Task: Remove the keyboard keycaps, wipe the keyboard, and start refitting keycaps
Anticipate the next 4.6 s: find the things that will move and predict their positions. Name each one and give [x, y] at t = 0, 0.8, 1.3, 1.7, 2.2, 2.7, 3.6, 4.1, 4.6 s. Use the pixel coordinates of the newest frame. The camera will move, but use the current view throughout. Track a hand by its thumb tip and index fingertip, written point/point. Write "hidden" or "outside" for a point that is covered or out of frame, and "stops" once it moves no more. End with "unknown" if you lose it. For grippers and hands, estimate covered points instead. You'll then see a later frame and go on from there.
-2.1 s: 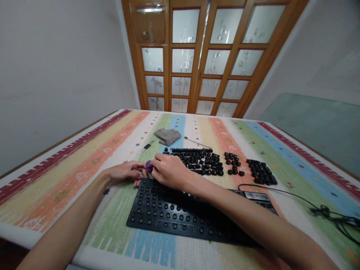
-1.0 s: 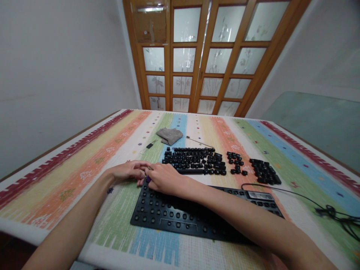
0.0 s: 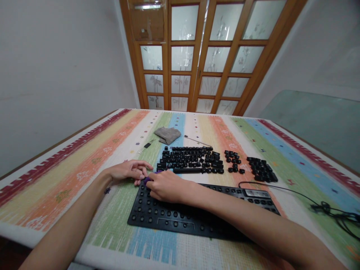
purple cleaning cloth: [148, 180] [155, 175] [153, 177] [151, 178] [149, 180] [149, 179] [151, 182] [145, 193] [146, 192]
right hand: [149, 192]/[150, 188] [147, 191]/[148, 190] [145, 187]/[141, 185] [146, 184]/[144, 182] [147, 196]/[149, 196] [146, 197]/[148, 199] [143, 208]/[147, 207] [146, 202]/[140, 200] [146, 216]/[148, 214]

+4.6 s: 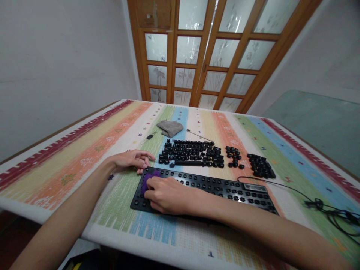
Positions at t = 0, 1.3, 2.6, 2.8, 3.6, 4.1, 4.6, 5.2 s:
purple cleaning cloth: [148, 180] [148, 189] [147, 197] [147, 198] [142, 180] [136, 185] [136, 184] [138, 192]
right hand: [148, 202]/[150, 200] [150, 220]/[154, 216] [133, 222]/[128, 206] [139, 223]/[128, 206] [148, 197]/[143, 196] [139, 202]/[141, 204] [137, 200]/[136, 200] [138, 216]/[139, 217]

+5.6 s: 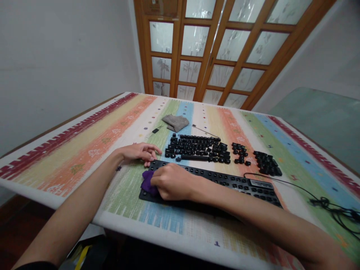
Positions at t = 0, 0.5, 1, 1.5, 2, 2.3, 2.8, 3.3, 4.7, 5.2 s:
purple cleaning cloth: [148, 182] [148, 165] [149, 166] [154, 166] [156, 167] [160, 169] [170, 171] [178, 172] [212, 176] [172, 152]
left hand: [155, 161]/[162, 155] [158, 148]/[161, 154] [159, 154]/[161, 155] [159, 156]/[161, 155] [158, 157]/[161, 155] [158, 157]/[161, 155] [158, 157]/[162, 155] [156, 162]/[162, 155] stops
right hand: [157, 185]/[157, 189] [156, 179]/[144, 174] [162, 178]/[147, 173] [167, 178]/[154, 174] [168, 180]/[157, 175] [174, 181]/[161, 178] [186, 184]/[172, 179] [197, 184]/[180, 180] [234, 183]/[212, 182] [182, 156]/[169, 152]

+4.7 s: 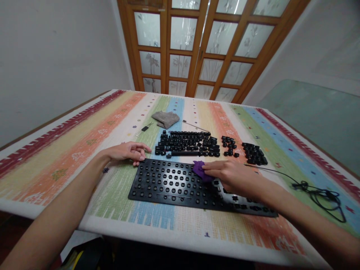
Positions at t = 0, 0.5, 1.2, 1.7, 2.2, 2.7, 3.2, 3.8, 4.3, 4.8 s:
purple cleaning cloth: [201, 170] [158, 149] [165, 164] [184, 167] [200, 168] [213, 170] [221, 171] [234, 172] [266, 180] [233, 163]
right hand: [222, 175]/[201, 176] [168, 152]/[155, 150] [177, 176]/[166, 169] [202, 178]/[183, 172] [225, 183]/[199, 174] [242, 187]/[213, 174] [252, 190]/[221, 175] [263, 192]/[234, 176] [295, 200]/[263, 183] [245, 167]/[225, 154]

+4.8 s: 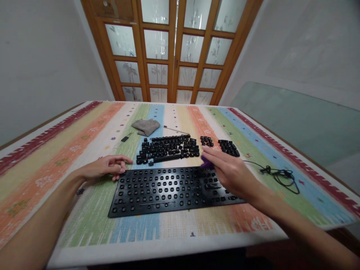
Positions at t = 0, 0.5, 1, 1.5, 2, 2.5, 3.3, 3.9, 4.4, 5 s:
purple cleaning cloth: [206, 160] [125, 185] [130, 187] [127, 182] [129, 185] [123, 185] [149, 184] [178, 181] [190, 181] [199, 181]
right hand: [216, 163]/[199, 154] [128, 201]/[124, 196] [133, 211]/[127, 197] [130, 201]/[130, 203] [127, 202]/[130, 206] [127, 196]/[128, 197] [158, 194]/[152, 188] [190, 192]/[179, 186] [209, 191]/[191, 186] [222, 192]/[197, 187]

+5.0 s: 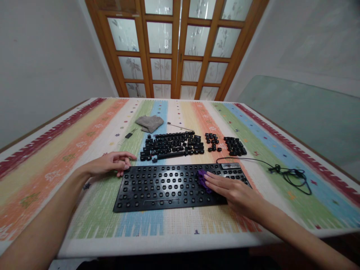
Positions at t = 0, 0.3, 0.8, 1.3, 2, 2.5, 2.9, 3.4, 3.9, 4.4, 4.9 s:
purple cleaning cloth: [203, 179] [204, 179] [222, 177] [228, 175] [258, 185] [244, 182] [236, 181] [227, 178] [212, 189] [210, 185] [198, 179]
right hand: [228, 191]/[201, 185] [231, 193]/[204, 184] [247, 190]/[219, 180] [253, 188]/[228, 178] [283, 190]/[262, 185] [244, 180]/[244, 177] [245, 184]/[231, 178] [232, 181]/[224, 170] [219, 199]/[199, 184] [208, 196]/[192, 183] [190, 194]/[173, 187]

